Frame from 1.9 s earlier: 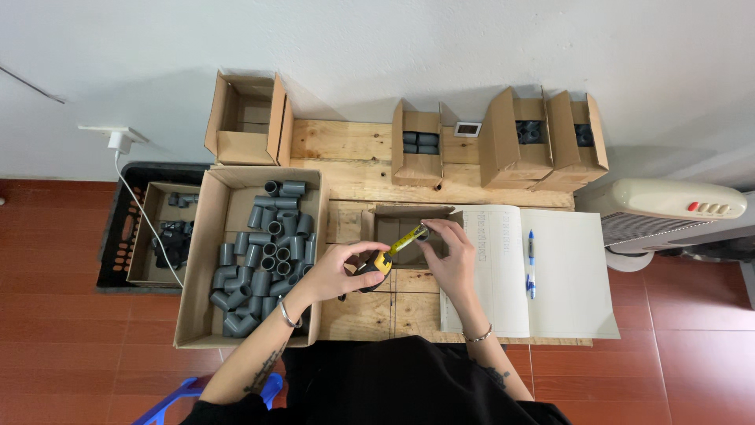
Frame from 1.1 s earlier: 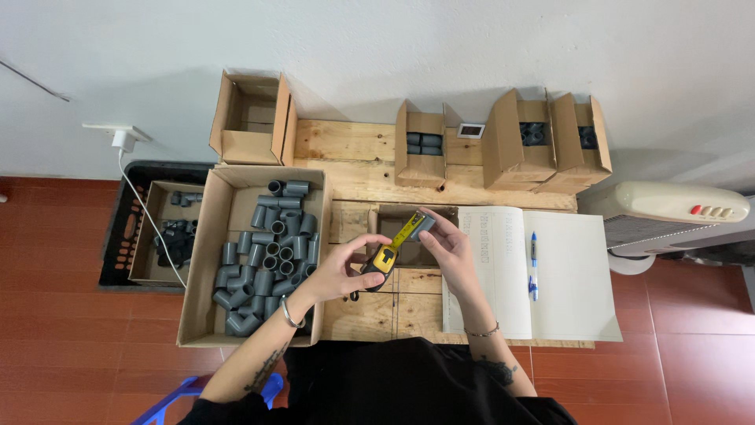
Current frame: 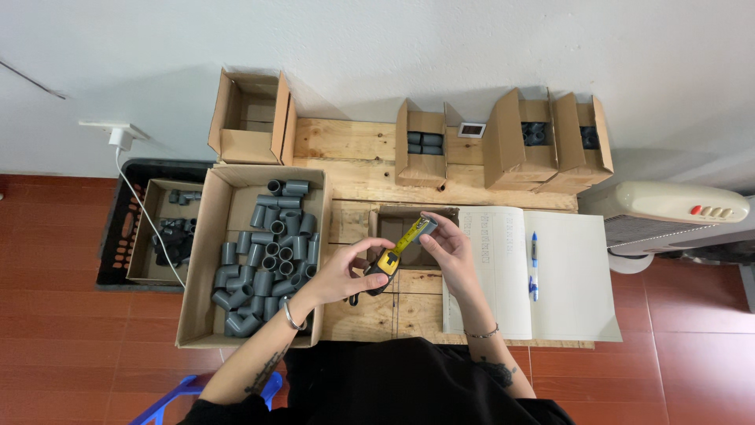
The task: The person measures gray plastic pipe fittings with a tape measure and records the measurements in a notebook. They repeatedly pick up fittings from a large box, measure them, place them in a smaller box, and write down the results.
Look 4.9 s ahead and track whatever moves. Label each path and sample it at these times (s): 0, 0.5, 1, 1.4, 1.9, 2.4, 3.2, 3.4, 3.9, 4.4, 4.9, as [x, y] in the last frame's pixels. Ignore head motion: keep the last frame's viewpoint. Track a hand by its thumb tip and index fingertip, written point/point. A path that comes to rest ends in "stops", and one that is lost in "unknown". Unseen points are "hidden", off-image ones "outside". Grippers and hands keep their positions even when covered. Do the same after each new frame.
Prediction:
yellow and black tape measure: [382, 268] [382, 268] [387, 274] [387, 274] [387, 274] [386, 273] [386, 271] [387, 271] [387, 272] [387, 288] [381, 299]
gray plastic pipe fitting: [427, 227] [429, 228] [431, 228] [431, 228] [431, 229] [431, 229] [431, 227] [429, 228] [429, 228] [441, 218] [435, 221]
left hand: [388, 277]/[391, 245] [389, 282]/[392, 245] [392, 290]/[396, 253] [392, 290]/[395, 253] [391, 290]/[394, 253] [390, 289]/[393, 253] [393, 285]/[395, 246] [394, 284]/[397, 246] [395, 285]/[397, 246] [389, 306]/[403, 272] [375, 324]/[378, 300]
right hand: [421, 236]/[424, 213] [430, 232]/[429, 210] [440, 230]/[424, 216] [440, 230]/[423, 217] [440, 230]/[423, 217] [440, 229]/[424, 216] [423, 236]/[435, 222] [419, 237]/[435, 224] [419, 235]/[436, 224] [441, 227]/[450, 211] [440, 230]/[443, 210]

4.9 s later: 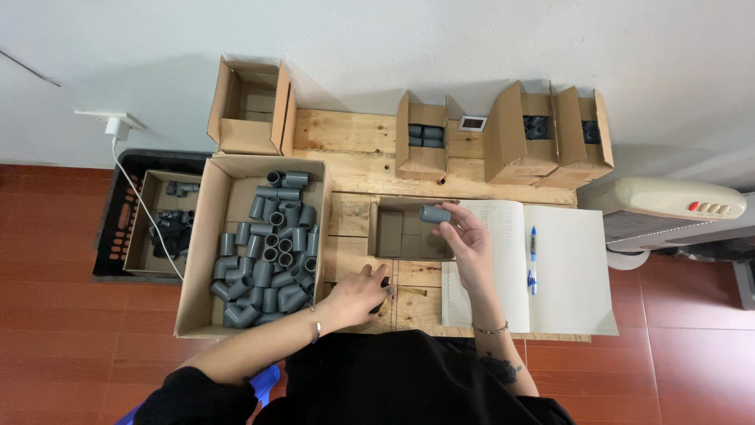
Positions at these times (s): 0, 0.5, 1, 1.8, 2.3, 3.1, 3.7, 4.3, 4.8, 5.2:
blue and white pen: [532, 260] [532, 260] [532, 260] [528, 243] [529, 224] [519, 223] [519, 236] [530, 250] stops
gray plastic pipe fitting: [435, 215] [393, 239] [384, 252] stops
left hand: [375, 318]/[377, 293] [386, 265]/[375, 245] [379, 263]/[372, 251] [382, 261]/[372, 257] [383, 259]/[373, 255] [382, 259]/[373, 259] [386, 265]/[379, 262] [394, 268]/[386, 242] [300, 212]/[286, 202] [319, 208]/[314, 192]
right hand: [440, 223]/[444, 203] [392, 243]/[391, 228] [390, 236]/[383, 227] [536, 230]/[531, 213] [506, 214]/[501, 213] [499, 213]/[494, 218] [511, 220]/[514, 212] [546, 246]/[525, 230] [497, 228]/[483, 221] [452, 236]/[437, 228]

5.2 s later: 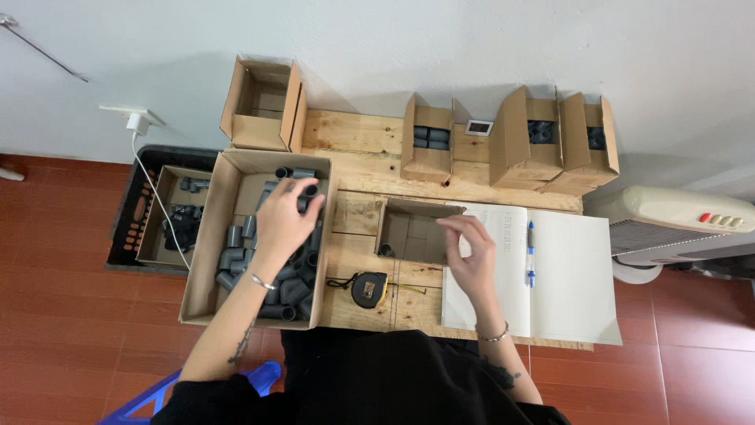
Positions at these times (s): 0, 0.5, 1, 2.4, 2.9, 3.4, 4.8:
yellow and black tape measure: [368, 289] [368, 289] [377, 285] [377, 232] [379, 237] [379, 238] [387, 242]
gray plastic pipe fitting: [304, 201] [400, 225] [432, 214] [434, 205] stops
left hand: [321, 199]/[317, 183] [390, 251]/[366, 246] [373, 311]/[388, 284] [382, 224]/[391, 213] [385, 230]/[393, 219] [383, 229]/[392, 221] [395, 242]/[400, 222]
right hand: [451, 231]/[435, 222] [391, 239]/[394, 215] [423, 224]/[431, 206] [426, 212]/[438, 199] stops

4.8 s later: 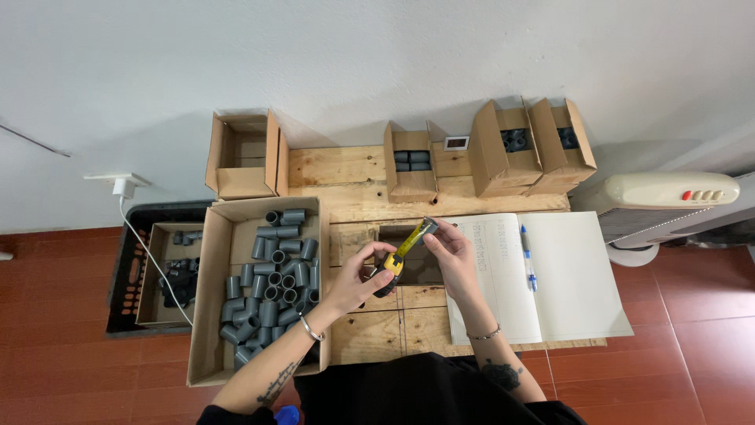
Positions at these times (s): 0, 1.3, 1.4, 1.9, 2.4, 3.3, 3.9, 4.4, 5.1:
left hand: [394, 272]/[396, 250] [392, 273]/[395, 249] [394, 275]/[396, 251] [397, 276]/[400, 254] [396, 275]/[400, 254] [403, 287]/[398, 246] [404, 285]/[399, 247] [403, 283]/[399, 248] [405, 294]/[401, 254]
right hand: [425, 235]/[428, 218] [439, 232]/[430, 217] [441, 232]/[428, 222] [444, 230]/[430, 230] [443, 229]/[431, 231] [434, 232]/[437, 216] [425, 237]/[436, 218] [423, 238]/[436, 218] [430, 234]/[442, 215]

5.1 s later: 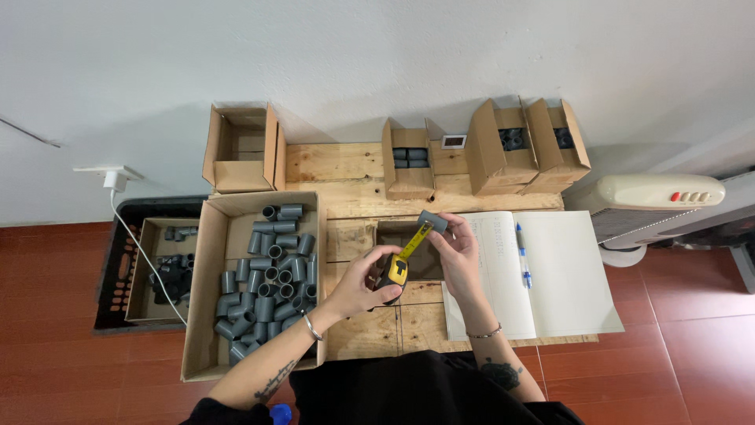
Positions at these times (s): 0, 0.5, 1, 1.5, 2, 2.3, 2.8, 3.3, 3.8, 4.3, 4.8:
yellow and black tape measure: [394, 276] [399, 321] [388, 321] [378, 317] stops
blue and white pen: [523, 255] [523, 255] [523, 255] [523, 255] [523, 255] [523, 255] [521, 235] [504, 235] [511, 234] [510, 236] [509, 241]
gray plastic pipe fitting: [433, 222] [456, 217] [437, 224] [400, 244] [384, 261] stops
left hand: [403, 291]/[399, 251] [409, 343]/[411, 299] [394, 339]/[396, 299] [397, 286]/[374, 258] [395, 289]/[376, 254] [397, 290]/[376, 257] [398, 285]/[378, 254] [391, 286]/[379, 259] [386, 284]/[377, 269] stops
right hand: [428, 232]/[440, 214] [453, 227]/[463, 210] [437, 232]/[444, 213] [398, 251]/[396, 232] [390, 252]/[381, 255] [406, 246]/[394, 237] [517, 241]/[531, 227] [504, 230]/[509, 222] [493, 228]/[492, 228] [494, 229]/[493, 228] [498, 229]/[501, 222]

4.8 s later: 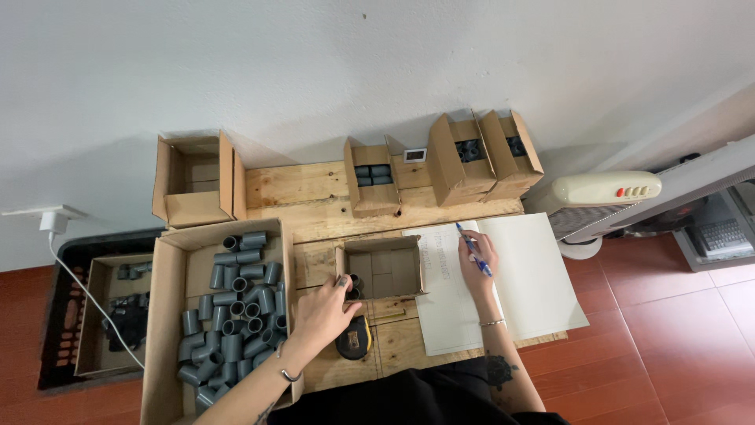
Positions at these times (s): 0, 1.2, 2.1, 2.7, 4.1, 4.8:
yellow and black tape measure: [354, 339] [354, 339] [354, 339] [354, 339] [361, 297] [360, 298]
blue and white pen: [474, 250] [491, 260] stops
gray plastic pipe fitting: hidden hidden [265, 239] [390, 260] [395, 244] [394, 244]
left hand: [358, 307]/[348, 293] [301, 246]/[290, 249] [271, 252]/[263, 237] [379, 310]/[360, 304] [365, 305]/[365, 272] [363, 305]/[363, 272]
right hand: [463, 238]/[465, 231] [460, 250]/[447, 242] [427, 261]/[410, 255] [383, 269]/[380, 247] [390, 255]/[396, 236] [388, 254]/[395, 236]

